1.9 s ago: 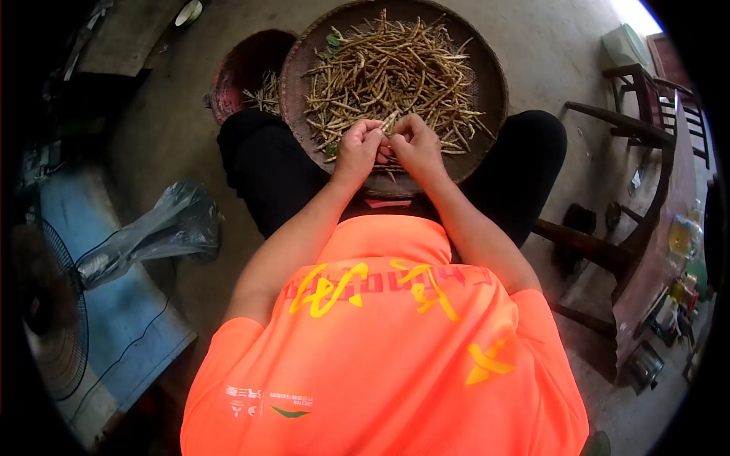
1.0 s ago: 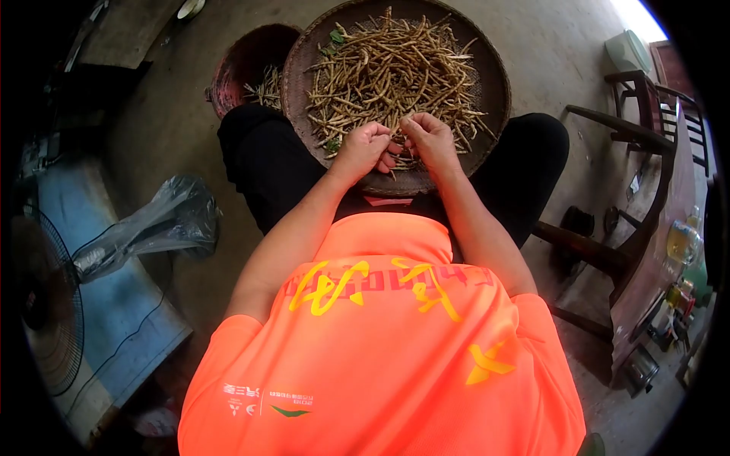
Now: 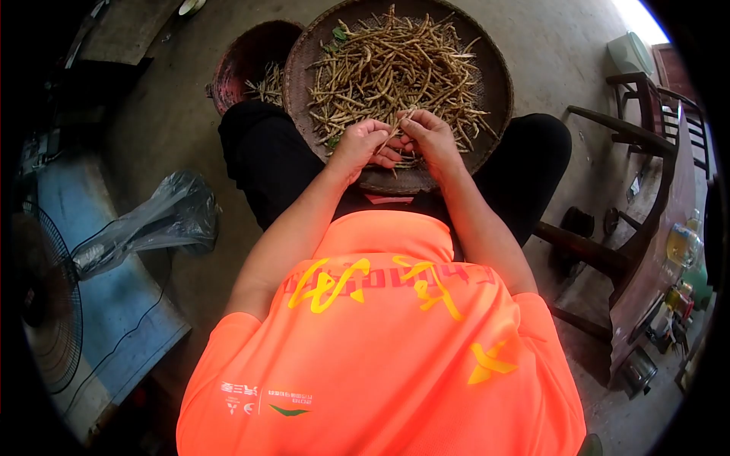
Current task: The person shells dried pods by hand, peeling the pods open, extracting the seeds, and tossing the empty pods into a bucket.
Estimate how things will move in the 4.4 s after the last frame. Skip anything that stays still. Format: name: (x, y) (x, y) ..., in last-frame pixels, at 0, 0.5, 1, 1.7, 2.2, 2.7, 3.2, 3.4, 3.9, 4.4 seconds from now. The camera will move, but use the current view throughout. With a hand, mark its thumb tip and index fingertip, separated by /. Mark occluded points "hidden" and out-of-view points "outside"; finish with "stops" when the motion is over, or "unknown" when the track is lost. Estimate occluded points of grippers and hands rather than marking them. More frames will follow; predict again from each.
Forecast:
left hand: (385, 131)/(394, 132) (388, 132)/(393, 136) (375, 122)/(381, 126) (375, 126)/(381, 118) (383, 132)/(391, 126) (386, 139)/(395, 129) (382, 138)/(393, 129) (386, 142)/(394, 131) (393, 138)/(395, 136) (393, 138)/(393, 137)

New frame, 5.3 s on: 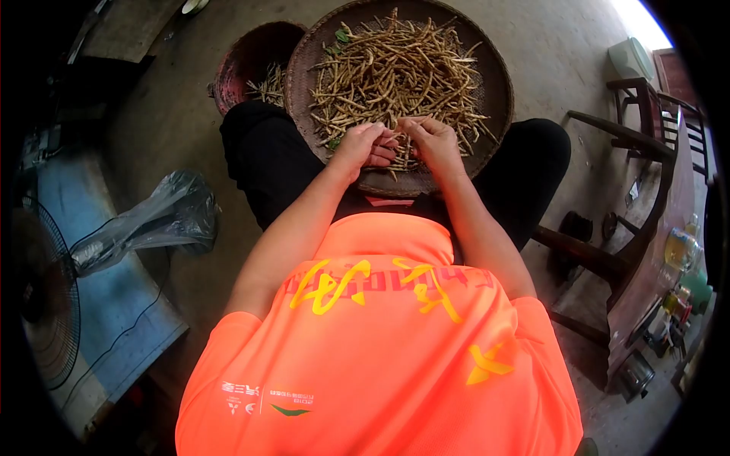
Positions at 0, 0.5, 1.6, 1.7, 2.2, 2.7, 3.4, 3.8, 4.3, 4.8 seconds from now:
dried tan bean pod: (395, 130) (391, 134) (387, 148) (387, 149) (240, 55) hidden hidden hidden hidden hidden
dried tan bean pod: hidden hidden hidden hidden hidden (314, 81) (405, 115) (398, 121) (395, 134) (396, 136)
left hand: (384, 132)/(388, 134) (385, 129)/(391, 137) (385, 131)/(388, 139) (389, 134)/(391, 141) (241, 61)/(235, 60) (342, 87)/(330, 94) (397, 141)/(396, 148) (390, 134)/(390, 135) (393, 138)/(389, 141) (394, 137)/(390, 142)
right hand: (407, 122)/(403, 125) (395, 134)/(389, 138) (390, 139)/(395, 139) (390, 144)/(399, 139) (391, 137)/(392, 135) (395, 138)/(395, 137) (407, 119)/(403, 121) (401, 125)/(396, 129) (398, 131)/(397, 135) (402, 132)/(397, 139)

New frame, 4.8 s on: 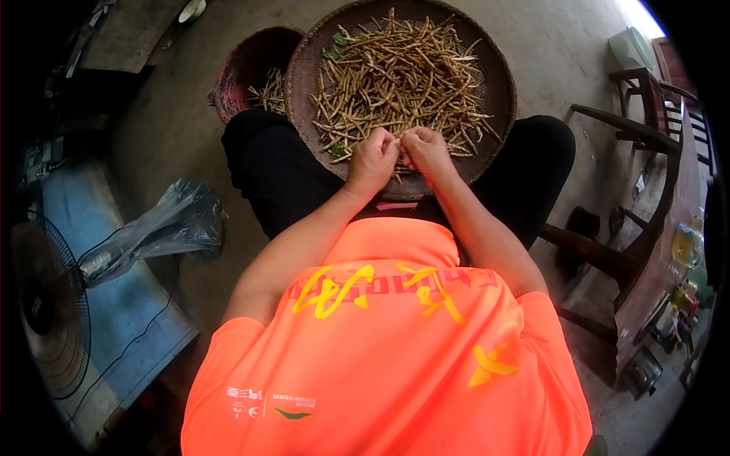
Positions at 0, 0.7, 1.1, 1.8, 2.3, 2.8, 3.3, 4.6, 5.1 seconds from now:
right hand: (404, 135)/(400, 142) (397, 135)/(397, 142) (393, 136)/(394, 142) (404, 134)/(397, 126) (401, 133)/(394, 127) (399, 135)/(394, 127) (399, 133)/(393, 127) (407, 127)/(402, 123) (398, 133)/(396, 137)

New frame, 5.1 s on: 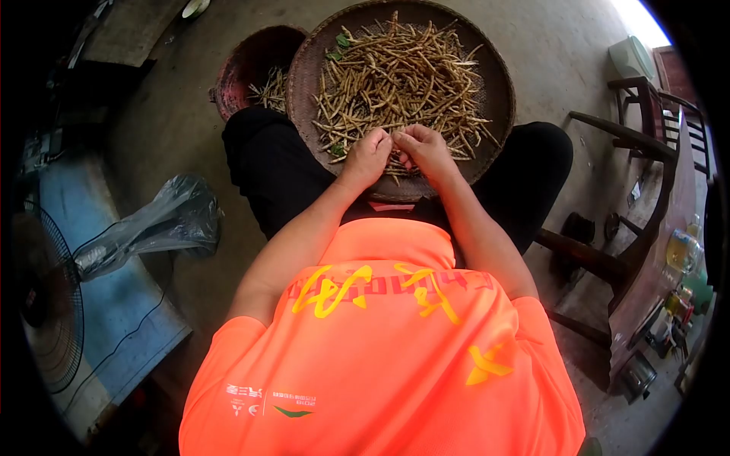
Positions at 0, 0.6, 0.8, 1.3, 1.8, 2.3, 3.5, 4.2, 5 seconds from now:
left hand: (389, 138)/(387, 146) (390, 136)/(384, 148) (390, 136)/(385, 147) (388, 138)/(391, 147) (393, 139)/(393, 151) (393, 137)/(394, 151) (391, 149)/(397, 153) stops
right hand: (397, 135)/(396, 139) (407, 131)/(403, 134) (401, 132)/(399, 136) (397, 135)/(396, 141) (400, 138)/(396, 137) (404, 135)/(396, 138) (401, 130)/(400, 134) (415, 122)/(413, 125) (419, 119)/(416, 125)

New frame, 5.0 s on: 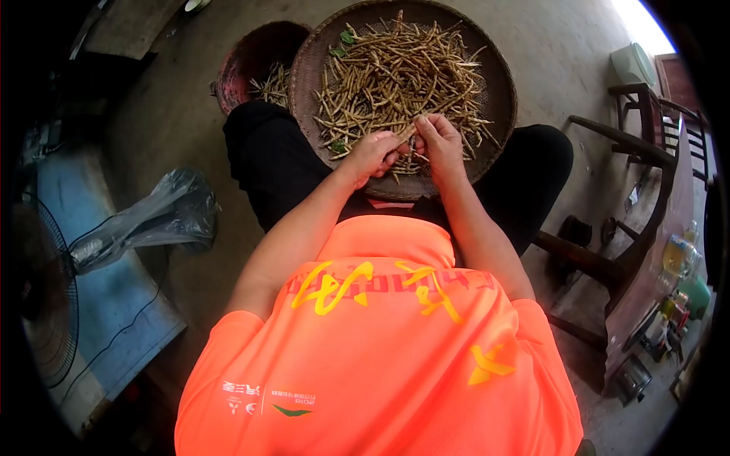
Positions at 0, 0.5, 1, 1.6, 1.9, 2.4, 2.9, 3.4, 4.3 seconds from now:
dried tan bean pod: (406, 132) (404, 134) (413, 129) (416, 125) (418, 124) (407, 129) (419, 122) (425, 120) (348, 80)
left hand: (399, 137)/(404, 150) (393, 148)/(395, 156) (391, 146)/(405, 145) (398, 140)/(403, 145) (398, 139)/(401, 148) (396, 150)/(401, 154) (393, 143)/(401, 143) (390, 142)/(397, 138) (357, 106)/(363, 109)
right hand: (422, 118)/(418, 124) (421, 119)/(419, 125) (435, 113)/(432, 117) (414, 122)/(414, 126) (407, 127)/(405, 131) (391, 141)/(394, 139) (411, 122)/(412, 123) (419, 117)/(420, 118) (408, 125)/(406, 127)

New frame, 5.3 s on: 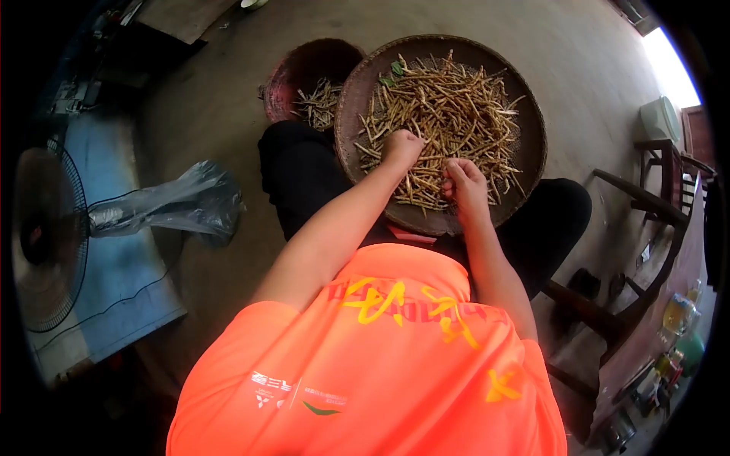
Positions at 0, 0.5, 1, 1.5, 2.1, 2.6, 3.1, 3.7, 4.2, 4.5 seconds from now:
dried tan bean pod: (416, 129) (438, 156) (438, 157) (437, 161) (439, 165) stops
left hand: (422, 140)/(416, 146) (429, 183)/(430, 186) (430, 180)/(426, 183) (433, 184)/(426, 186) (429, 178)/(428, 186) (426, 179)/(426, 186) unknown
right hand: (452, 162)/(448, 165) (438, 171)/(435, 175) stops

